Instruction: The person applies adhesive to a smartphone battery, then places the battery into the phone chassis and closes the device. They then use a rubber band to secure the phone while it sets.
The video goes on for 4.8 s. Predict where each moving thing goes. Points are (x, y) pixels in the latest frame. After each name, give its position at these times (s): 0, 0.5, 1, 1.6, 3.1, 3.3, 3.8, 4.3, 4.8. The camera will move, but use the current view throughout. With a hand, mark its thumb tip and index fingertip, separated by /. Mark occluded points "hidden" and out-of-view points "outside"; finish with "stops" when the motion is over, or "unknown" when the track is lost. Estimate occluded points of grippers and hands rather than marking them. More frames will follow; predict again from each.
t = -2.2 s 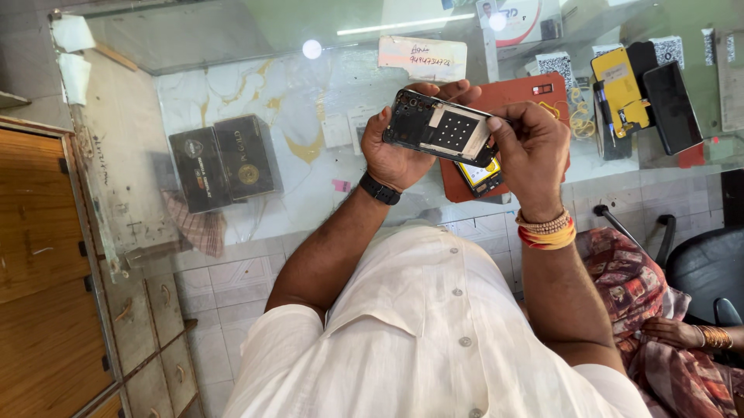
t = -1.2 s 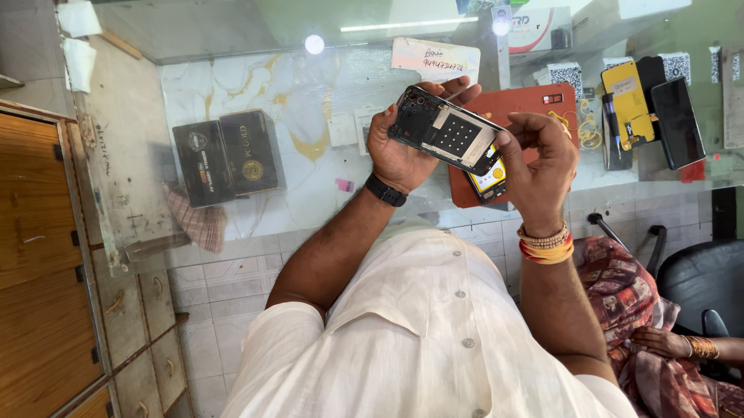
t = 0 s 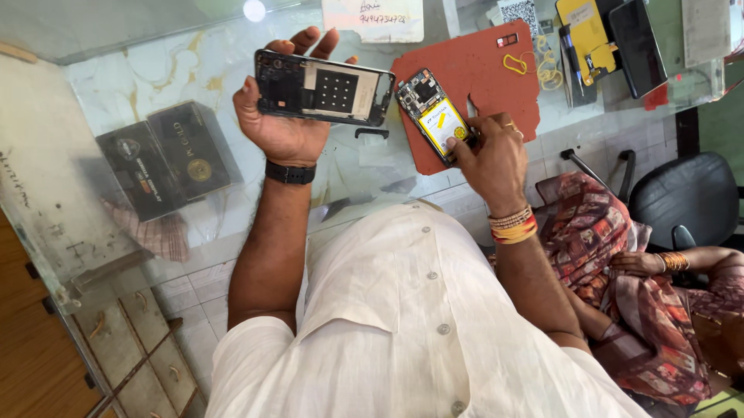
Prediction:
black phone back housing frame: (324, 89) (319, 73) (292, 69) (290, 91) (500, 72) (531, 66) (554, 85) (514, 94) (500, 102)
phone screen assembly with yellow battery: (436, 115) (433, 113) (435, 115) (434, 118) (534, 79) (537, 68) (539, 71) (532, 77) (519, 83)
left hand: (247, 83)/(288, 54) (252, 70)/(294, 44) (249, 69)/(293, 40) (255, 76)/(302, 53) (400, 45)/(449, 33) (420, 44)/(467, 29) (448, 55)/(486, 37) (437, 62)/(452, 50) (433, 75)/(435, 70)
right hand: (451, 141)/(471, 124) (438, 136)/(463, 119) (435, 135)/(466, 114) (442, 128)/(456, 118) (541, 95)/(539, 82) (549, 88)/(547, 75) (554, 88)/(554, 75) (545, 95)/(546, 82) (530, 100)/(533, 86)

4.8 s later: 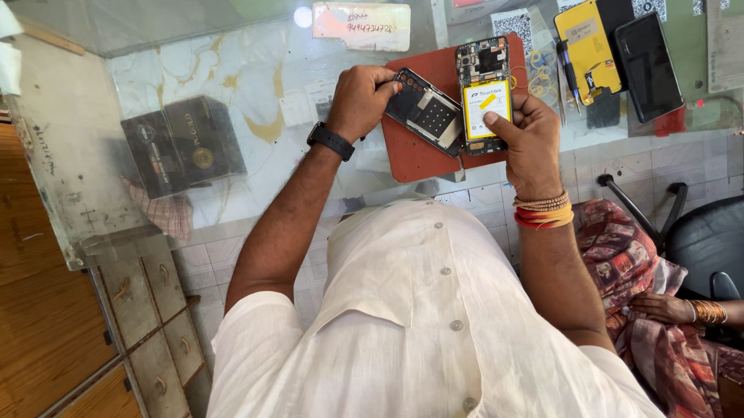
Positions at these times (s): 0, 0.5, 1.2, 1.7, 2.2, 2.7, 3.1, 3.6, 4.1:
black phone back housing frame: (427, 111) (436, 109) (437, 109) (447, 108) (445, 110) stops
phone screen assembly with yellow battery: (485, 96) (515, 87) (527, 83) (534, 79) (532, 79) (511, 86) (490, 89) (498, 115) (488, 141)
left hand: (398, 83)/(400, 78) (401, 79)/(396, 79) (404, 74)/(397, 80) (401, 76)/(401, 78) (397, 80)/(400, 81) (429, 89)/(421, 84) (477, 108)/(459, 50) (489, 129)/(490, 36) (479, 144)/(513, 37)
right hand: (488, 114)/(495, 100) (513, 108)/(525, 97) (522, 105)/(537, 96) (531, 100)/(545, 90) (529, 101)/(544, 92) (513, 109)/(525, 96) (496, 114)/(506, 99) (513, 127)/(475, 115) (472, 146)/(442, 101)

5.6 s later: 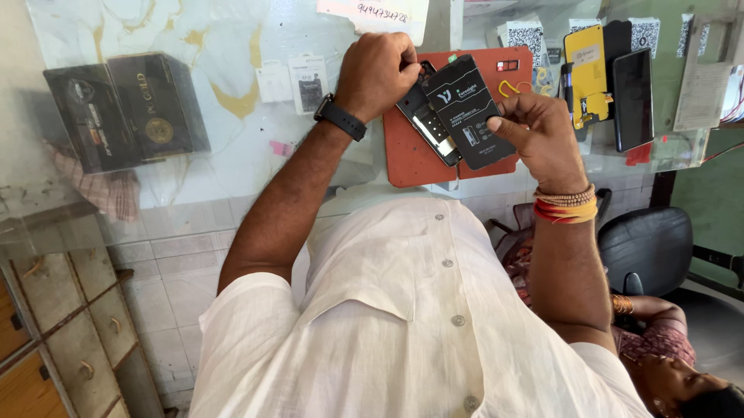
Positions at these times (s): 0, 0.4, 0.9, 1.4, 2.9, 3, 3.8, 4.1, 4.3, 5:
phone screen assembly with yellow battery: (468, 113) (452, 117) (431, 122) (425, 123) (424, 121) (426, 120) (419, 126) (418, 125) (418, 126) (423, 124)
left hand: (414, 64)/(410, 63) (410, 68)/(421, 49) (409, 71)/(415, 67) (409, 68)/(414, 68) unknown
right hand: (491, 123)/(491, 116) (480, 129)/(487, 119) (459, 138)/(467, 133) (449, 138)/(459, 135) (446, 133)/(458, 129) (446, 133)/(458, 130) (442, 135)/(453, 127) stops

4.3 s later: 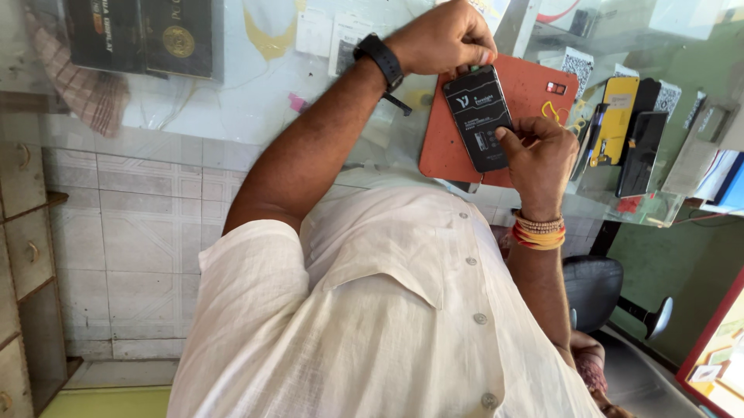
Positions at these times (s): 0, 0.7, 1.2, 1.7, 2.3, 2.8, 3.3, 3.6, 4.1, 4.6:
black phone back housing frame: (480, 117) (485, 118) (491, 119) (493, 121) (536, 113) (542, 117) (541, 117) (539, 119) (525, 98) (532, 109)
phone screen assembly with yellow battery: (479, 118) (484, 118) (490, 119) (491, 120) (533, 114) (539, 119) (539, 118) (537, 121) (523, 98) (529, 111)
left hand: (481, 64)/(488, 57) (472, 84)/(488, 65) (474, 84)/(491, 68) (477, 85)/(491, 71) (505, 70)/(523, 56) (507, 73)/(525, 65) (512, 86)/(539, 70) (521, 95)/(537, 87) (513, 90)/(526, 87) (514, 91)/(526, 85)
right hand: (501, 131)/(515, 129) (498, 135)/(518, 130) (501, 138)/(533, 119) (486, 165)/(520, 146) (538, 158)/(549, 153) (550, 158)/(574, 148) (559, 151)/(571, 138) (547, 143)/(575, 116) (535, 113)/(551, 89) (548, 126)/(560, 108)

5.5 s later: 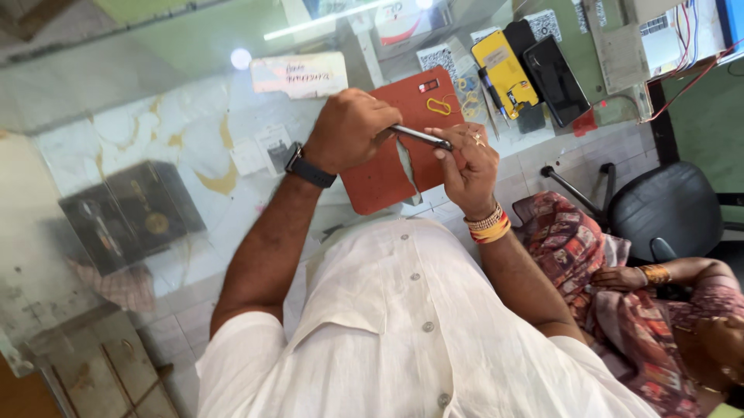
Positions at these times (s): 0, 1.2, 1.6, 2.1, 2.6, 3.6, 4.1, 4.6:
black phone back housing frame: (413, 135) (420, 151) (435, 141) (427, 140) (432, 132) (423, 136) (392, 110) (389, 119)
phone screen assembly with yellow battery: (413, 136) (420, 152) (435, 142) (427, 142) (432, 134) (423, 138) (389, 113) (387, 122)
left hand: (392, 129)/(389, 127) (394, 132)/(402, 131) (400, 134)/(394, 103) (405, 141)/(404, 129) (399, 138)/(398, 121) (392, 135)/(398, 131) (395, 128)/(396, 111) (380, 118)/(370, 90)
right hand: (434, 147)/(434, 130) (428, 149)/(428, 137) (448, 150)/(465, 145) (424, 146)/(434, 133) (448, 138)/(463, 131) (429, 133)/(442, 122) (421, 135)/(427, 126) (411, 138)/(417, 128)

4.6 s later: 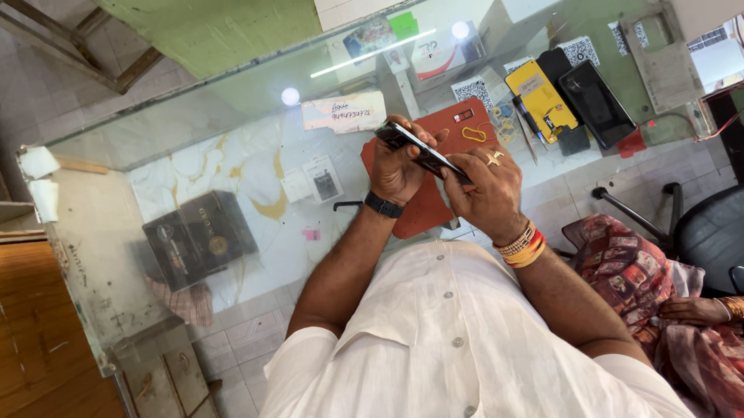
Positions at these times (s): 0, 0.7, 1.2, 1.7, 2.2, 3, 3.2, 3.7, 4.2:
black phone back housing frame: (424, 151) (403, 145) (408, 149) (399, 149) stops
phone screen assembly with yellow battery: (422, 153) (401, 147) (406, 151) (398, 150) stops
left hand: (416, 150)/(407, 126) (412, 153)/(402, 134) (414, 152)/(403, 131) (404, 139)/(400, 130) (401, 138)/(396, 129) stops
right hand: (445, 167)/(449, 158) (419, 163)/(423, 155) (423, 161)/(423, 151) (416, 151)/(415, 137) stops

